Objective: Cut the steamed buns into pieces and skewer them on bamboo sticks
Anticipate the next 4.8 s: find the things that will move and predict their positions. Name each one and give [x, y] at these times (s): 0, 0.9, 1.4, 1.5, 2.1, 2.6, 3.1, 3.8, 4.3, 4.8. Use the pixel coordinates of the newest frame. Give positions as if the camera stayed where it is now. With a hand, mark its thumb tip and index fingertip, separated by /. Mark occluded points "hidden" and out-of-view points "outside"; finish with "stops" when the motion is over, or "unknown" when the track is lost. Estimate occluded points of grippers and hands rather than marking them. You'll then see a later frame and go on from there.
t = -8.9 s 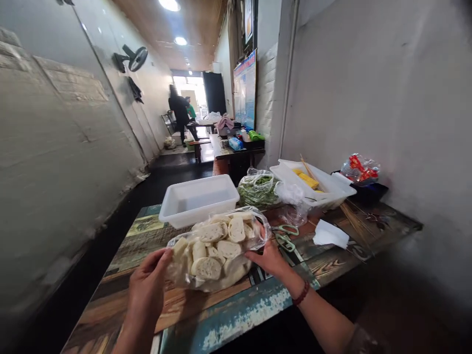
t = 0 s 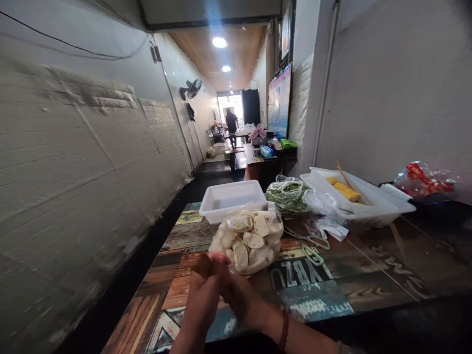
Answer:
bunch of bamboo skewers: hidden [302, 239] [299, 243] [295, 243] [311, 259] stops
single bamboo skewer: hidden hidden hidden hidden hidden hidden hidden [280, 273] [279, 286] [249, 311]
steamed bun slice: hidden hidden hidden hidden hidden hidden hidden [232, 240] [229, 254] [220, 281]
left hand: [220, 253]/[222, 264] [250, 281]/[251, 279] [245, 281]/[246, 279] [245, 284]/[247, 281] [244, 287]/[246, 283] [242, 290]/[245, 287] [241, 292]/[245, 290] [245, 252]/[244, 242] [228, 250]/[222, 250] [216, 281]/[216, 278]
right hand: [215, 289]/[207, 282] [321, 257]/[310, 245] [312, 250]/[308, 240] [309, 245]/[306, 232] [311, 242]/[306, 239] [311, 257]/[310, 260] [313, 260]/[315, 266] [281, 289]/[277, 296] [282, 294]/[276, 300] [261, 339]/[247, 326]

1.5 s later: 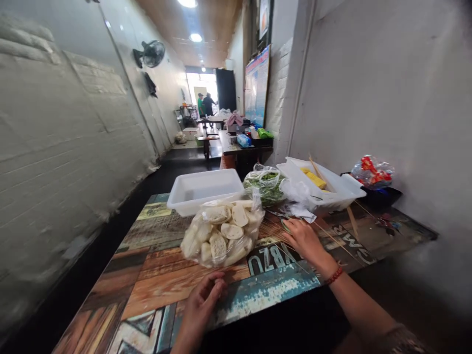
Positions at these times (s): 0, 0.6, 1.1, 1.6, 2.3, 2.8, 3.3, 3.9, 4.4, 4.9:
bunch of bamboo skewers: [273, 233] [288, 247] stops
single bamboo skewer: hidden hidden hidden hidden [259, 264] [258, 277] [228, 308] [224, 322] stops
steamed bun slice: hidden hidden hidden hidden [208, 237] [205, 253] [194, 286] [182, 291] stops
left hand: [223, 282]/[225, 278] [222, 285]/[224, 280] [220, 290]/[223, 284] [219, 291]/[223, 287] [223, 248]/[221, 238] [203, 250]/[197, 251] [190, 286]/[189, 282] [181, 289]/[185, 279] [183, 291]/[188, 278] [183, 293]/[186, 279]
right hand: [285, 233]/[281, 222] [286, 231]/[281, 227] [286, 244]/[285, 247] [288, 247]/[289, 251] [260, 280]/[256, 287] [261, 284]/[255, 291] [241, 335]/[226, 324] [240, 348]/[224, 321] stops

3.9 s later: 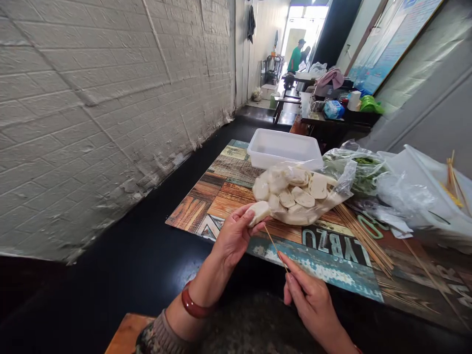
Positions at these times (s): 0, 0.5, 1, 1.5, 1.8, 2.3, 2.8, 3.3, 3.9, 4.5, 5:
single bamboo skewer: [279, 253] [278, 252] [277, 251] [277, 251] [277, 250] [282, 253] [283, 256] [284, 253] [286, 253] [309, 274] [300, 254]
steamed bun slice: [258, 212] [259, 213] [258, 213] [262, 217] [264, 218] [272, 225] [273, 231] [276, 235] [280, 236] [305, 244] [293, 230]
left hand: [260, 211]/[260, 205] [260, 212]/[260, 206] [260, 214]/[258, 206] [264, 219]/[263, 210] [267, 221]/[265, 212] [266, 223]/[266, 205] [274, 231]/[278, 224] [278, 234]/[282, 229] [277, 233]/[281, 220] [262, 214]/[275, 214] [263, 207]/[267, 207]
right hand: [288, 277]/[279, 252] [287, 275]/[277, 252] [287, 277]/[277, 253] [288, 276]/[276, 253] [287, 275]/[276, 253] [290, 275]/[277, 258] [291, 277]/[279, 261] [290, 275]/[279, 257] [290, 268]/[278, 251] [308, 268]/[295, 257] [306, 256]/[290, 243]

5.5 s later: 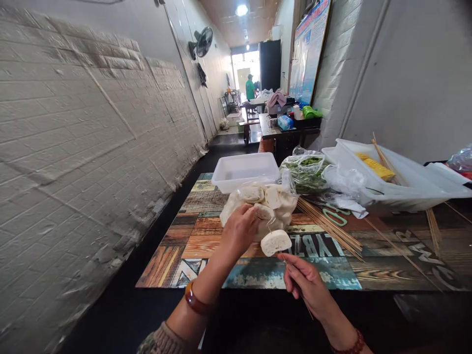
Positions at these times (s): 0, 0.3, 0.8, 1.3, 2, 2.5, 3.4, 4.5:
single bamboo skewer: [286, 267] [288, 264] [288, 264] [281, 285] [268, 288] [267, 288] [266, 283] [268, 289]
steamed bun slice: [276, 243] [276, 242] [277, 240] [268, 258] [255, 265] [254, 264] [255, 261] [258, 268]
steamed bun slice: hidden hidden [256, 209] [238, 231] [231, 238] [232, 238] [237, 242] [237, 252]
left hand: [258, 218]/[264, 211] [264, 217]/[270, 208] [256, 214]/[253, 212] [240, 231]/[237, 227] [230, 237]/[231, 234] [230, 237]/[231, 233] [237, 243]/[236, 237] [237, 249]/[243, 242]
right hand: [287, 262]/[275, 257] [287, 261]/[275, 256] [287, 260]/[275, 256] [281, 287]/[268, 276] [269, 295]/[257, 280] [268, 294]/[257, 280] [267, 288]/[256, 281] [269, 294]/[259, 285]

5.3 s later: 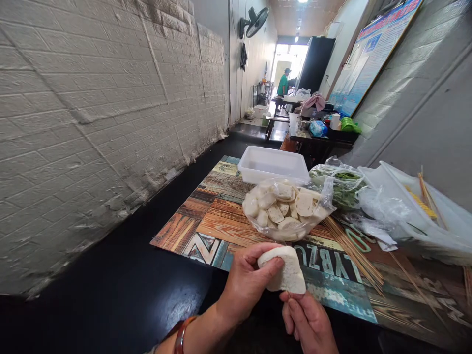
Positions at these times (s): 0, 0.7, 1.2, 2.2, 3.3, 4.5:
single bamboo skewer: [291, 298] [293, 300] [300, 299] [312, 285] [311, 297] [294, 306]
steamed bun slice: [289, 278] [291, 282] [296, 275] [304, 259] [306, 270] [281, 279]
steamed bun slice: [278, 258] [283, 260] [290, 253] [298, 241] [299, 250] [270, 257]
steamed bun slice: hidden hidden hidden [263, 193] [267, 214] [259, 227]
left hand: [285, 260]/[286, 254] [290, 264]/[289, 256] [266, 224]/[265, 219] [268, 196]/[266, 181] [267, 220]/[266, 210] [259, 229]/[257, 212]
right hand: [289, 298]/[278, 304] [287, 293]/[283, 310] [298, 283]/[287, 291] [308, 267]/[296, 273] [308, 278]/[297, 286] [285, 287]/[276, 299]

